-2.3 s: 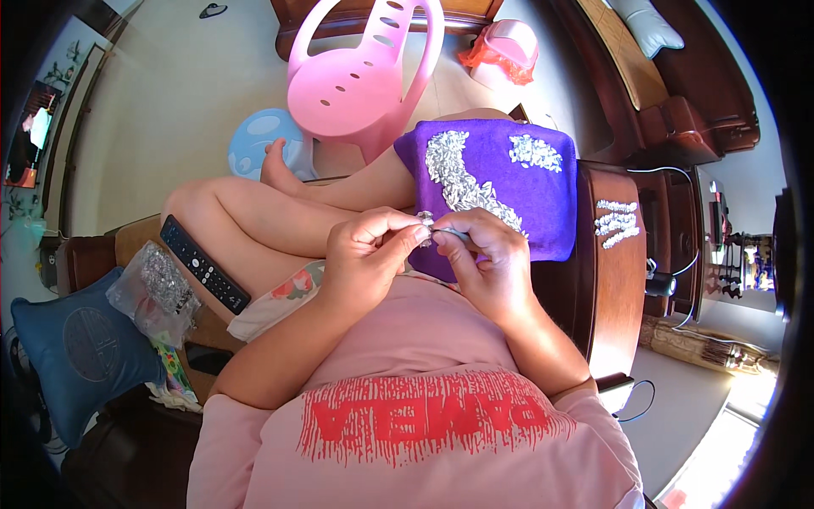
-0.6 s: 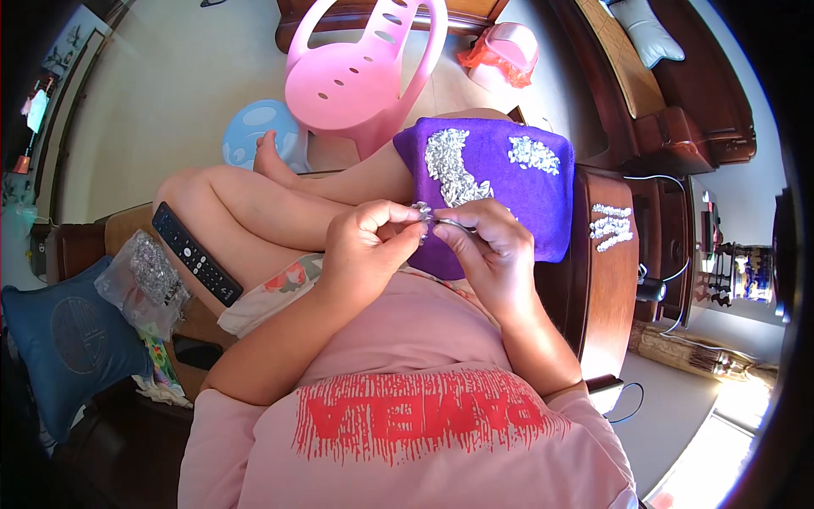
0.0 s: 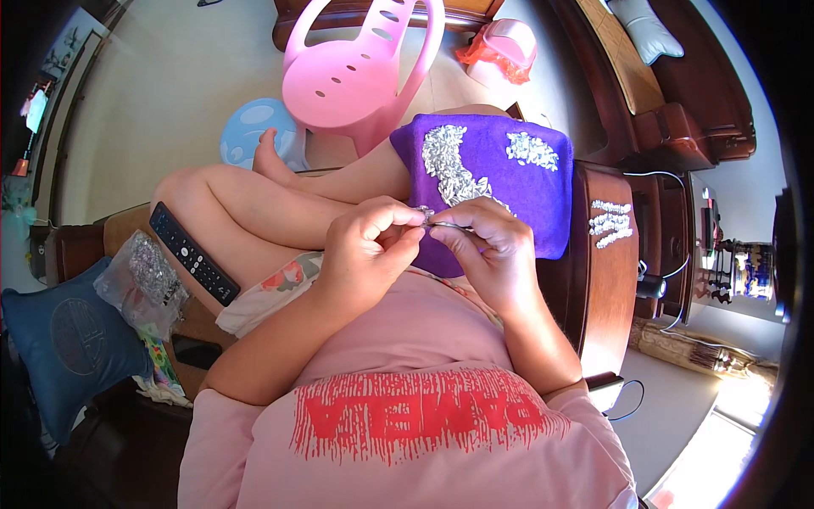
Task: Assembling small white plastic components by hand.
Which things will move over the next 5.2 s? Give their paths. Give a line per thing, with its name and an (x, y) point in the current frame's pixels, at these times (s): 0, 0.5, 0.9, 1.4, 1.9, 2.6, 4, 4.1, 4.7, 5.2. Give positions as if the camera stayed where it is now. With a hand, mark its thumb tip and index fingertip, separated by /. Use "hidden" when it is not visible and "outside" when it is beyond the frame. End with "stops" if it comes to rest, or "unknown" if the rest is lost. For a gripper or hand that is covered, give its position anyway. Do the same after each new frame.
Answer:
small metal crimping tool: (450, 227) (452, 216) (453, 215) (482, 195) (499, 181) (510, 189) (495, 226) (494, 226) (490, 232) (480, 206)
left hand: (416, 233)/(418, 222) (426, 237)/(432, 213) (430, 246)/(434, 219) (422, 240)/(430, 214) (415, 225)/(419, 218) (420, 230)/(431, 216) (422, 236)/(433, 227) (421, 237)/(432, 227) (423, 233)/(432, 219) (413, 222)/(425, 216)
right hand: (440, 231)/(441, 220) (448, 223)/(446, 213) (448, 223)/(446, 211) (475, 206)/(472, 193) (493, 180)/(494, 174) (491, 186)/(494, 181) (448, 231)/(455, 198) (446, 230)/(453, 198) (444, 232)/(453, 200) (474, 216)/(465, 203)

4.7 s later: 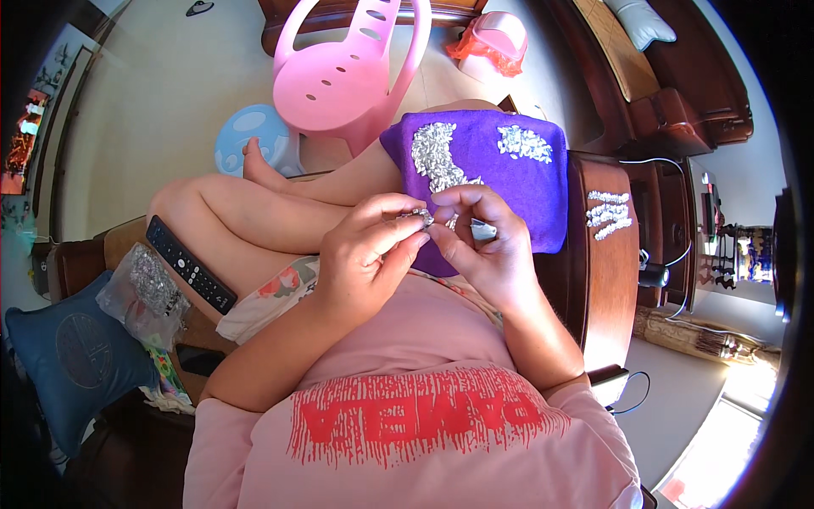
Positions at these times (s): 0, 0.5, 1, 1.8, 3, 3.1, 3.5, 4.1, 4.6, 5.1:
small metal crimping tool: (482, 230) (470, 204) (440, 223) (461, 233) (454, 239) (456, 236) (454, 234) (456, 226) (442, 224) (438, 228)
right hand: (436, 233)/(442, 199) (465, 214)/(454, 202) (434, 234)/(431, 221) (440, 237)/(449, 225) (436, 244)/(442, 235) (438, 243)/(442, 234) (439, 245)/(438, 242) (447, 232)/(441, 229) (440, 235)/(432, 223) (431, 239)/(428, 227)

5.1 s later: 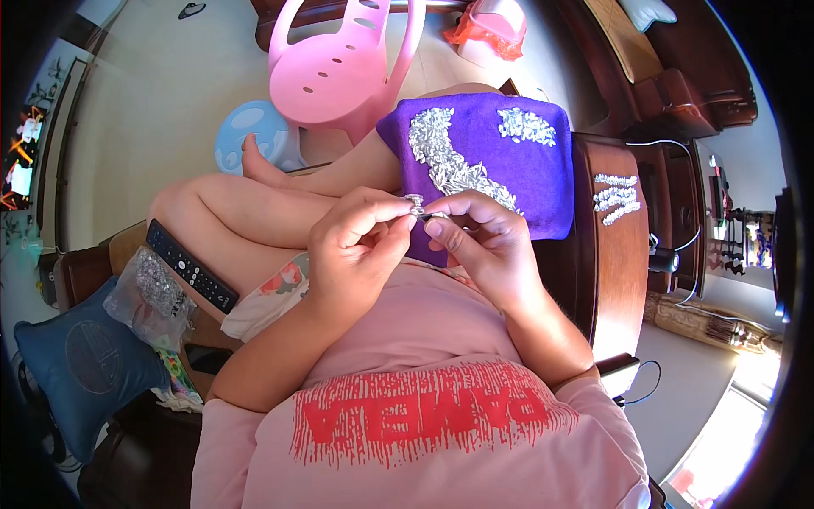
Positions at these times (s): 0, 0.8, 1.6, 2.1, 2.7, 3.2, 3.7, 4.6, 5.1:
small metal crimping tool: (438, 216) (444, 219) (447, 212) (439, 211) (445, 213) (444, 213) (439, 208) (519, 229) (643, 162)
silver rhinestone strip: (416, 206) (417, 212) (420, 206) (420, 200) (423, 200) (422, 202) (424, 207) (430, 235) (581, 157)
left hand: (408, 220)/(410, 209) (409, 217)/(412, 221) (407, 216)/(411, 211) (405, 215)/(407, 207) (410, 213)/(416, 204) (411, 225)/(417, 208) (407, 224)/(415, 213) (401, 256)/(407, 257) (580, 165)/(576, 164)
right hand: (431, 229)/(427, 216) (432, 227)/(430, 214) (436, 221)/(432, 207) (428, 219)/(431, 209) (439, 218)/(436, 205) (436, 218)/(437, 206) (435, 218)/(434, 212) (487, 258)/(480, 241) (627, 170)/(626, 165)

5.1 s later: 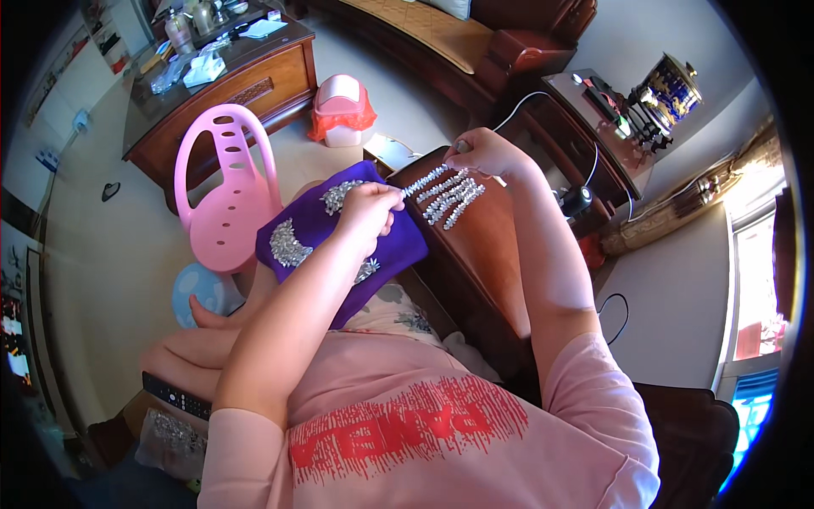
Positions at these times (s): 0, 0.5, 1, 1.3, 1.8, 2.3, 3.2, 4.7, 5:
small metal crimping tool: (460, 148) (472, 157) (481, 160) (428, 173) (305, 211) (287, 224) (231, 335) (310, 222) (299, 226)
silver rhinestone strip: (425, 179) (440, 190) stops
silver strip of empty settings: hidden hidden hidden hidden hidden hidden (216, 355) (274, 324) (272, 313)
left hand: (400, 195)/(400, 195) (417, 204)/(411, 207) (384, 258)/(382, 263) (313, 345)/(318, 342) (185, 453)/(185, 450) (214, 432)/(215, 435) (207, 359)/(196, 351) (274, 300)/(281, 305) (271, 297)/(280, 297)
right hand: (450, 165)/(449, 162) (464, 178)/(467, 173) (474, 190)/(482, 173) (442, 163)/(453, 147) (298, 209)/(299, 214) (281, 224)/(285, 229) (233, 368)/(218, 341) (316, 230)/(311, 225) (300, 231)/(300, 224)

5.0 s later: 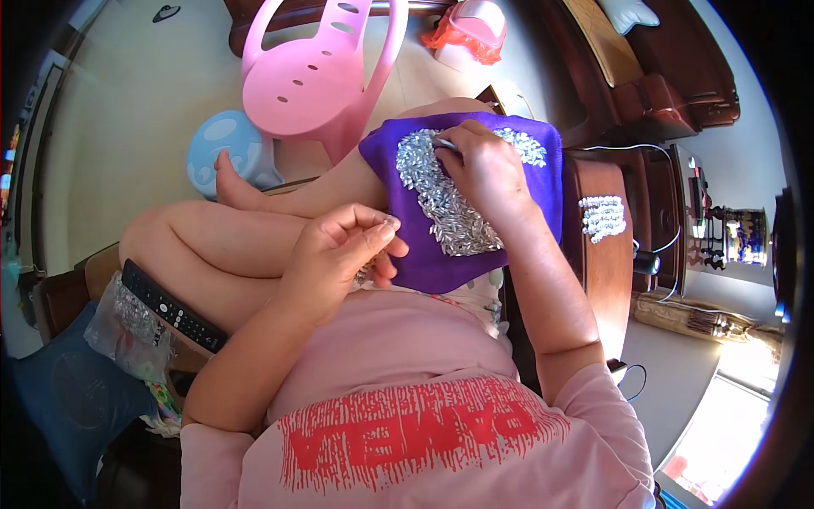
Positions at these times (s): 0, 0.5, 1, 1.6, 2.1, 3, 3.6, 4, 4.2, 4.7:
small metal crimping tool: (445, 144) (474, 174) (466, 225) (472, 235) (473, 253) (427, 248) (430, 245) stops
silver strip of empty settings: (376, 248) (394, 217) (408, 236) (412, 241) (412, 247) (409, 248) (412, 248) (410, 244) (409, 246) (412, 239)
left hand: (387, 227)/(396, 230) (388, 224)/(395, 219) (404, 248)/(408, 238) (406, 253)/(413, 244) (406, 256)/(410, 250) (395, 253)/(402, 240) (400, 257)/(408, 240) (397, 250)/(402, 238) (399, 246)/(405, 239) (403, 245)/(409, 231)
right hand: (444, 150)/(446, 142) (438, 183)/(441, 176) (421, 239)/(422, 224) (422, 245)/(421, 232) (425, 251)/(424, 242) (427, 258)/(413, 245) (426, 253)/(414, 246) (429, 252)/(423, 242) stops

